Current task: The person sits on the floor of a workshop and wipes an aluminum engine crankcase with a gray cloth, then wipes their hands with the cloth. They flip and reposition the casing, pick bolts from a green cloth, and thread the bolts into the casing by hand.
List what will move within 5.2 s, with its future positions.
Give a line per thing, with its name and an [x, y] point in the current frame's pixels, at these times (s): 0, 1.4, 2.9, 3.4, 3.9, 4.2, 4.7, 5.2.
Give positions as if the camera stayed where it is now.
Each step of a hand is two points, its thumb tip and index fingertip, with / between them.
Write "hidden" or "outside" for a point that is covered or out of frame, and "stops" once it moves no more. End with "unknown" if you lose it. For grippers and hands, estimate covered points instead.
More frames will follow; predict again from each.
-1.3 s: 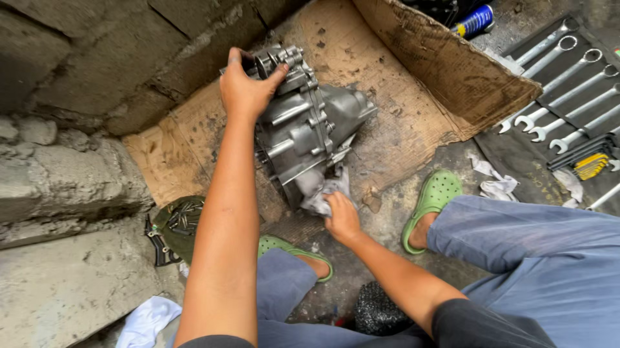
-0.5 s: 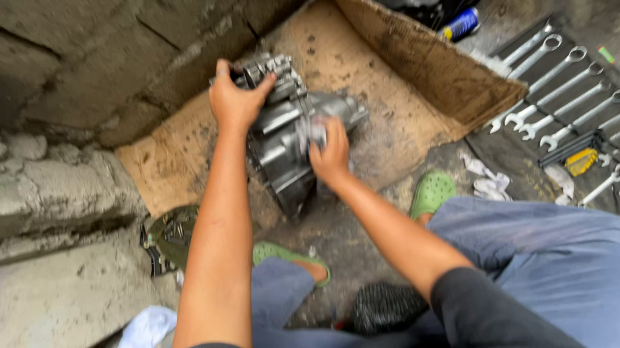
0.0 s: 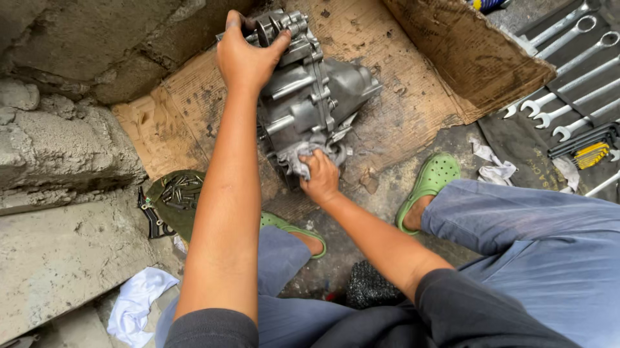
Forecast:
gray wiping cloth: [304, 158] hidden [344, 57] [338, 97] [324, 102] [333, 174] [322, 163] [311, 180]
left hand: [286, 37]/[248, 31] [289, 33]/[251, 32] [293, 31]/[249, 22] [289, 36]/[250, 38] [282, 22]/[251, 35] [283, 20]/[250, 33] [288, 17]/[250, 27] [285, 18]/[244, 16]
right hand: [302, 175]/[302, 157] [271, 121]/[264, 109] [336, 55]/[352, 36] [333, 100]/[343, 89] [317, 114]/[318, 99] [315, 198]/[315, 177] [304, 156]/[307, 167] [287, 190]/[295, 172]

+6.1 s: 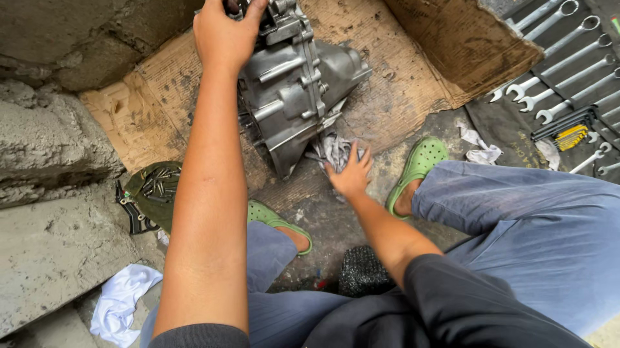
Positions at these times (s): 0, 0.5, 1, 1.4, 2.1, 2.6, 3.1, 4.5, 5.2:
gray wiping cloth: [334, 152] [292, 148] [288, 157] [307, 145] [306, 184] [298, 159] [320, 134] [339, 43] [394, 16]
left hand: outside/[235, 4] outside/[235, 0] outside outside/[230, 3] outside/[229, 6] outside outside [267, 19]/outside outside
right hand: [325, 169]/[350, 138] [282, 158]/[300, 135] [284, 171]/[291, 145] [313, 133]/[324, 120] [319, 161]/[325, 164] [307, 143]/[307, 151] [334, 113]/[331, 115] [337, 49]/[343, 32] outside

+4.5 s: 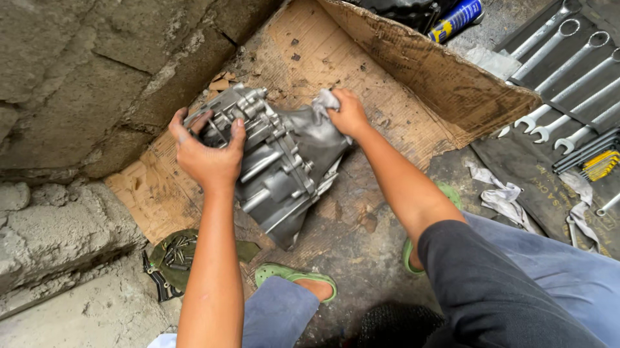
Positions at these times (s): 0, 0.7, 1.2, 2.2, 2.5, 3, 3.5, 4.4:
gray wiping cloth: [324, 106] [363, 95] [331, 125] [266, 215] [312, 185] [294, 147] [283, 275] [338, 223]
left hand: [240, 119]/[186, 109] [227, 107]/[174, 92] [151, 184]/[212, 137] [238, 304]/[293, 226] outside/[181, 265] outside/[226, 264] [248, 243]/[284, 218] [332, 222]/[323, 206]
right hand: [323, 112]/[326, 95] [380, 69]/[360, 64] [339, 115]/[324, 104] [258, 211]/[255, 200] [303, 179]/[285, 165] [296, 157]/[297, 139] [265, 287]/[258, 264] [370, 176]/[335, 163]

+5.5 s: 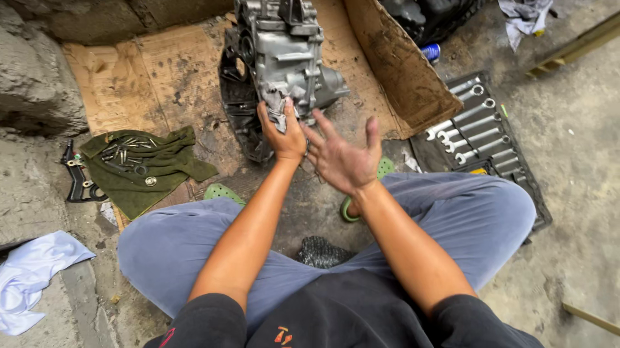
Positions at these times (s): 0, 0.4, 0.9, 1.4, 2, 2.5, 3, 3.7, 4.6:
gray wiping cloth: [279, 104] [336, 131] [307, 133] [346, 140] [321, 134] [290, 128] [306, 146] [312, 137] [276, 103]
left hand: [291, 98]/[263, 96] [350, 138]/[329, 112] [308, 130]/[303, 126] [351, 169]/[346, 136] [316, 115]/[321, 111] [273, 112]/[300, 97] [300, 119]/[298, 114] [324, 140]/[314, 127] [281, 101]/[290, 91]
right hand: [383, 117]/[313, 110] [357, 117]/[309, 115] [363, 127]/[303, 144] [369, 118]/[337, 136] [408, 89]/[350, 63] [390, 94]/[319, 64] [311, 75]/[312, 57] [303, 187]/[288, 171] [360, 103]/[334, 73]

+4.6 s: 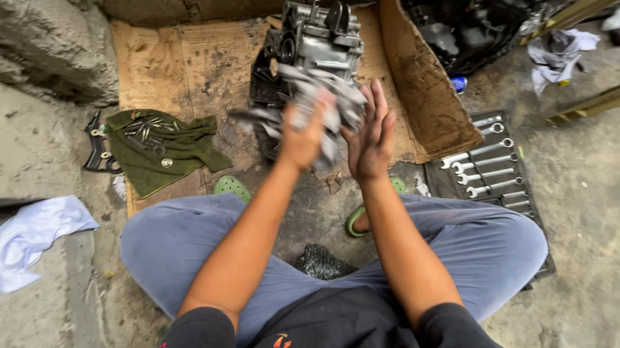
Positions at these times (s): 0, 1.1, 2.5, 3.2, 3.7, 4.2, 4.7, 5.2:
gray wiping cloth: [312, 104] [343, 128] [395, 154] [385, 144] [361, 165] [380, 152] [404, 145] [353, 158]
left hand: [319, 102]/[326, 96] [336, 170]/[338, 158] [370, 208]/[386, 143] [337, 176]/[353, 144] [354, 196]/[351, 185] [346, 184]/[351, 172] [355, 174]/[332, 122] [344, 171]/[369, 142]
right hand: [396, 116]/[372, 85] [345, 126]/[350, 111] [413, 145]/[401, 118] [386, 140]/[402, 124] [350, 165]/[355, 152] [361, 172]/[373, 149] [400, 135]/[404, 119] [361, 137]/[352, 138]

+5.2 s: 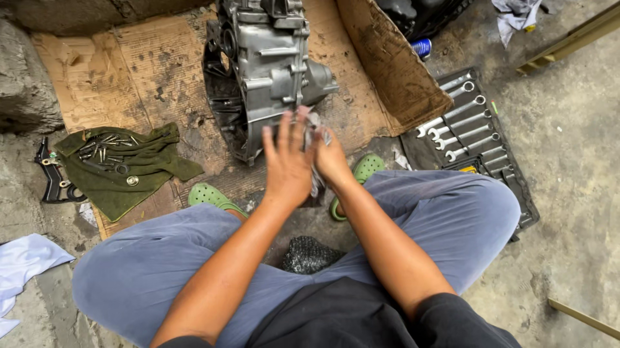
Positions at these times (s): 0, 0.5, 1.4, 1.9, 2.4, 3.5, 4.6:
gray wiping cloth: [316, 145] [321, 151] [305, 156] [339, 147] [344, 145] [318, 153] [330, 156]
left hand: [307, 161]/[324, 128] [304, 159]/[308, 113] [297, 161]/[291, 106] [328, 136]/[318, 141] [297, 138]/[302, 143] [326, 150]/[334, 155] [346, 154]/[355, 156]
right hand: [319, 121]/[312, 123] [319, 136]/[308, 131] [303, 156]/[310, 138] [361, 133]/[334, 123] [372, 124]/[352, 126] [381, 153]/[336, 111] [416, 146]/[358, 123]

